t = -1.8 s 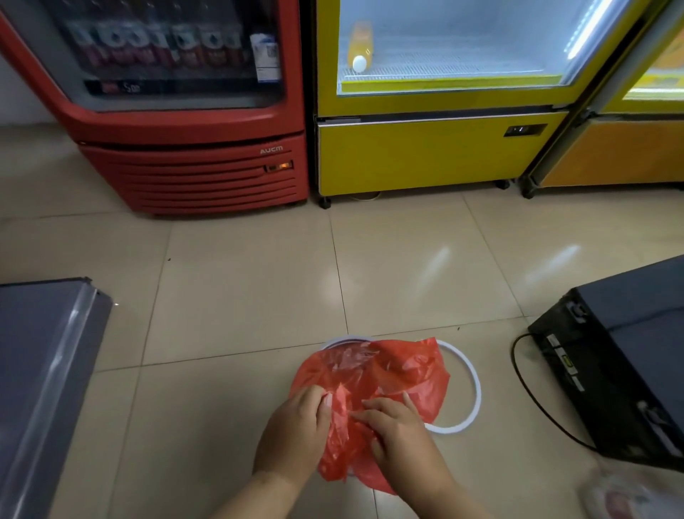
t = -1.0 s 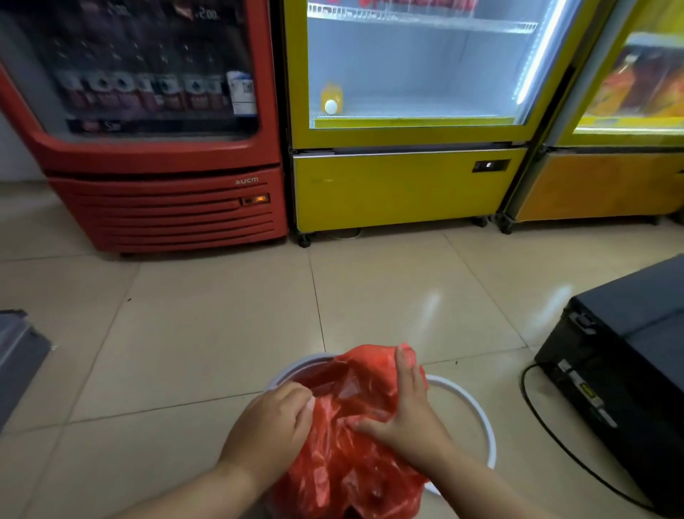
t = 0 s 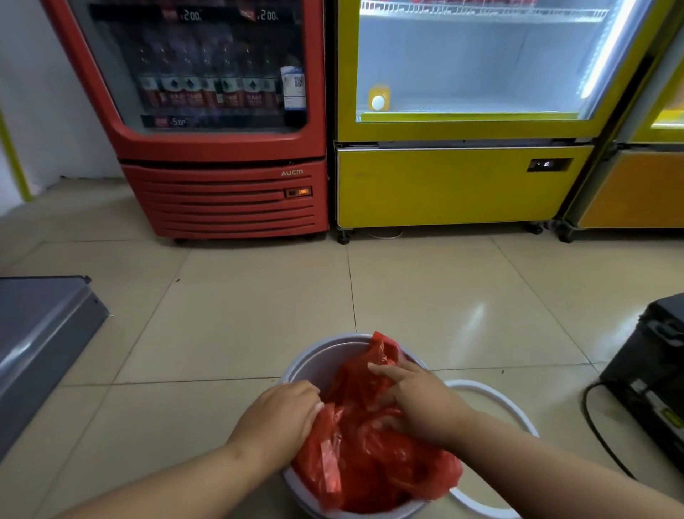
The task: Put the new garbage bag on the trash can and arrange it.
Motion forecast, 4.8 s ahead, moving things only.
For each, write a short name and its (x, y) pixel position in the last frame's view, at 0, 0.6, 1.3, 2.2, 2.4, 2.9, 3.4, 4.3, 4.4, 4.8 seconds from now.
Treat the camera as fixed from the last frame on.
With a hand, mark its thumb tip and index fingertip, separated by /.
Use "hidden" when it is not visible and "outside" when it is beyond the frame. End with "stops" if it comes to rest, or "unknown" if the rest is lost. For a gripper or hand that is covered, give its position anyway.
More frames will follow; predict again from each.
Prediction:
red plastic garbage bag: (369, 433) (365, 401) (364, 389) (362, 390) (365, 386) (363, 395) (363, 398) (357, 389) (359, 385) (352, 365)
round gray trash can: (359, 430) (359, 430) (359, 430) (359, 430) (359, 430) (359, 430) (361, 421) (357, 420) (357, 415) (347, 392)
left hand: (324, 415)/(319, 426) (290, 331)/(292, 340) (295, 310)/(277, 331) (303, 325)/(275, 352) (312, 366)/(279, 340) (289, 395)/(310, 326) (309, 391)/(311, 340) (300, 386)/(313, 363) (300, 375)/(313, 358) (297, 353)/(306, 333)
right hand: (372, 424)/(362, 410) (443, 339)/(435, 338) (442, 329)/(431, 330) (408, 340)/(458, 361) (420, 395)/(435, 326) (440, 392)/(419, 324) (436, 384)/(415, 345) (425, 400)/(401, 355) (424, 395)/(402, 352) (421, 357)/(396, 317)

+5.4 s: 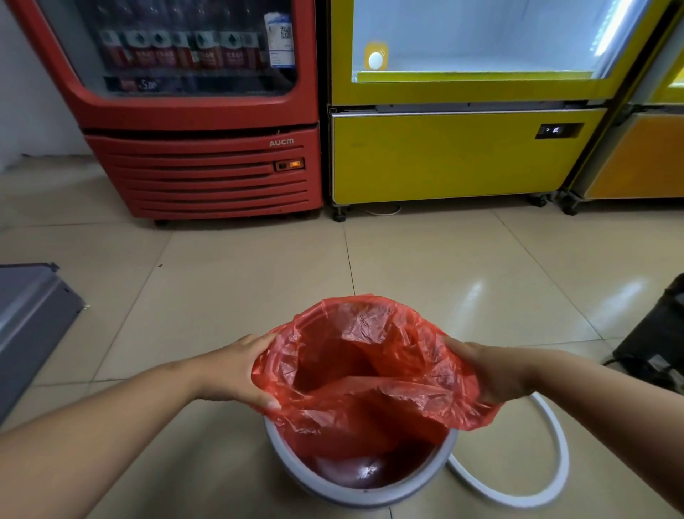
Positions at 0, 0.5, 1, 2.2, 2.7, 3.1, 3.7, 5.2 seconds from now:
red plastic garbage bag: (363, 375) (368, 369) (368, 376) (360, 396) (358, 389) (361, 387) (359, 379) (362, 383)
left hand: (284, 413)/(299, 328) (296, 396)/(311, 355) (291, 406)/(281, 410) (266, 470)/(265, 484) (244, 420)/(264, 429) (285, 312)/(292, 320) (290, 298)/(288, 311) (312, 323)/(313, 298)
right hand: (461, 405)/(424, 329) (462, 371)/(440, 353) (474, 407)/(457, 409) (469, 451)/(438, 458) (474, 361)/(460, 365) (408, 314)/(406, 293) (419, 288)/(421, 299) (412, 338)/(394, 329)

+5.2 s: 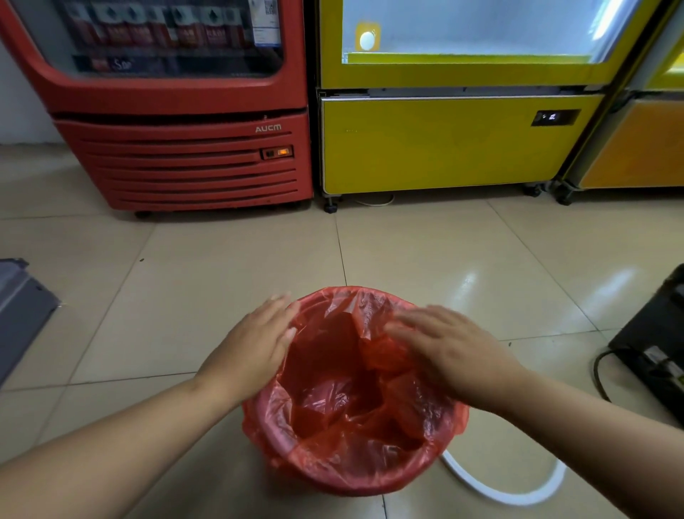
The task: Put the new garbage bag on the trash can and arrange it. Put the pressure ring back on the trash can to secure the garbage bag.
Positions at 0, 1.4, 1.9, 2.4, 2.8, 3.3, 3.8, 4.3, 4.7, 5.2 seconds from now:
white plastic pressure ring: (499, 431) (499, 431) (499, 431) (499, 431) (499, 431) (499, 431) (499, 431) (503, 429) (496, 430) (538, 307)
left hand: (300, 323)/(302, 294) (332, 465)/(329, 459) (327, 497)/(309, 459) (315, 364)/(306, 315) (296, 320)/(271, 288) (325, 352)/(320, 328) (465, 289)/(453, 257) (526, 327)/(511, 295) (515, 323)/(500, 292) (477, 273)/(459, 248)
right hand: (409, 337)/(389, 327) (380, 448)/(386, 434) (413, 463)/(415, 454) (418, 342)/(419, 303) (418, 313)/(431, 288) (378, 350)/(374, 323) (507, 294)/(505, 263) (572, 433)/(556, 412) (561, 433)/(558, 442) (604, 309)/(587, 295)

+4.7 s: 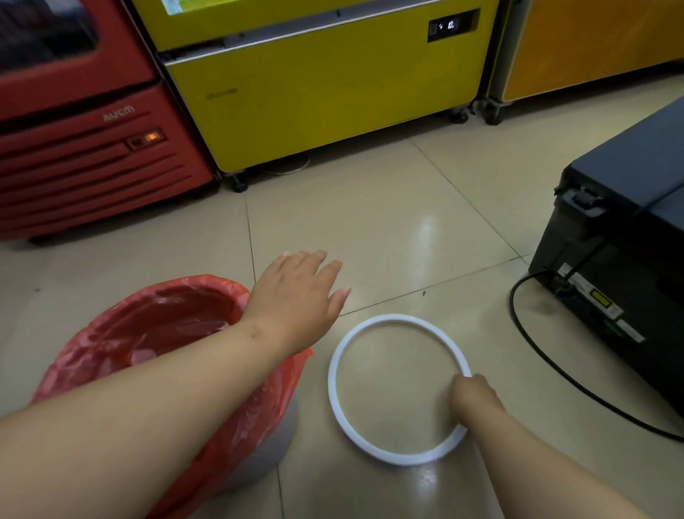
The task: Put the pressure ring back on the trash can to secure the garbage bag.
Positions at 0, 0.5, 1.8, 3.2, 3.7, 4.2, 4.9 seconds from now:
red plastic garbage bag: (176, 380) (176, 380) (176, 380) (182, 396) (198, 360) (157, 368) (160, 364)
white plastic pressure ring: (401, 390) (389, 257) (162, 385) (180, 391) (194, 354) (153, 364) (158, 361)
round gray trash can: (184, 398) (184, 398) (184, 398) (192, 398) (206, 366) (173, 375) (176, 369)
left hand: (347, 283)/(340, 250) (273, 238)/(266, 210) (18, 396)/(32, 385) (67, 368)/(56, 379) (85, 335)/(82, 344) (108, 462)/(130, 444) (122, 446)/(144, 427)
right hand: (463, 380)/(467, 387) (461, 242)/(452, 228) (246, 358)/(257, 357) (247, 323)/(267, 319) (256, 289)/(266, 294) (179, 452)/(185, 432) (168, 432)/(183, 410)

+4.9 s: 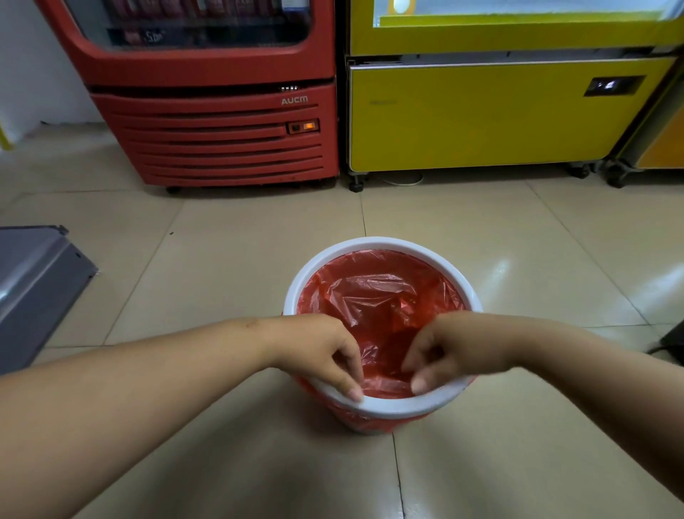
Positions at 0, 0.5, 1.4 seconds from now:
left hand: (361, 392)/(362, 380) (322, 249)/(317, 274) (358, 236)/(338, 253)
right hand: (412, 391)/(403, 376) (432, 258)/(443, 280) (389, 242)/(407, 254)

